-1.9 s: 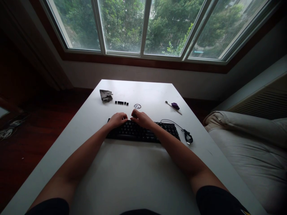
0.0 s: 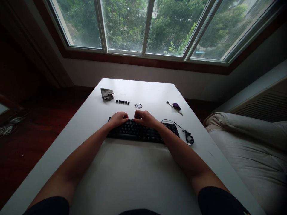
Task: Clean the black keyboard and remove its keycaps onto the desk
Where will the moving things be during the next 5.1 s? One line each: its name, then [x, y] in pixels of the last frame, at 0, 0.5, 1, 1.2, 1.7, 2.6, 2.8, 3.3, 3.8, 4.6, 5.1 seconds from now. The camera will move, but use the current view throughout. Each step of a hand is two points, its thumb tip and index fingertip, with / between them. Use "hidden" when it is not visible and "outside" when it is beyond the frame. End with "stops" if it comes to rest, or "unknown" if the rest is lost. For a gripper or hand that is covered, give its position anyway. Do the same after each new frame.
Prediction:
wire keycap puller with black handle: [136, 114] [136, 113] [135, 113] [136, 112] [137, 112] [140, 110] [140, 110] [139, 110] [136, 112] [133, 114] [134, 114]
right hand: [135, 120]/[136, 118] [133, 116]/[134, 116] [133, 119]/[133, 117] [134, 118]/[134, 115] [135, 117]/[135, 116] [137, 115]/[136, 113] [137, 115]/[136, 113] [138, 111]/[138, 109] [135, 116]/[133, 115] [134, 117]/[132, 117] [134, 117]/[132, 117]

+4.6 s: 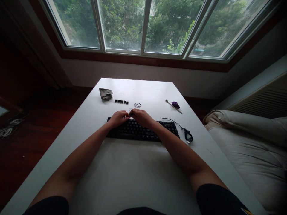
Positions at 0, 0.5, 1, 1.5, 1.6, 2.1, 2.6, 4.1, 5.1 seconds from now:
wire keycap puller with black handle: [131, 113] [132, 113] [132, 113] [133, 113] [133, 113] [134, 113] [135, 112] [140, 116] [137, 112]
right hand: [132, 116]/[130, 116] [132, 116]/[130, 116] [133, 116]/[131, 116] [133, 116]/[131, 116] [134, 117]/[132, 116] [134, 116]/[132, 115] [134, 116]/[134, 115] [143, 121]/[141, 120] [139, 112]/[139, 111]

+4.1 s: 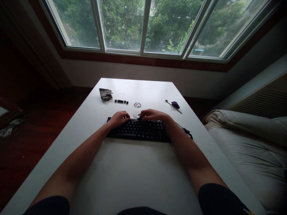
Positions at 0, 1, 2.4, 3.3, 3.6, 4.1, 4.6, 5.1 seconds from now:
wire keycap puller with black handle: [140, 116] [138, 111] [136, 111] [133, 113] [132, 114] [132, 113] [133, 116] [134, 116]
right hand: [143, 121]/[141, 119] [139, 112]/[140, 111] [135, 113]/[135, 113] [132, 117]/[131, 116] [132, 117]/[131, 116] [131, 117]/[131, 116] [130, 119]/[131, 119] [131, 118]/[133, 119]

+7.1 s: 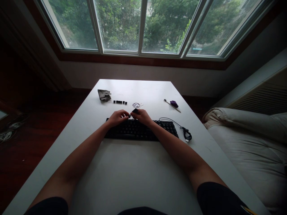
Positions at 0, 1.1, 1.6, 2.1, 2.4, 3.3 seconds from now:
right hand: [131, 114]/[132, 116] [133, 111]/[133, 112] [134, 109]/[135, 111] stops

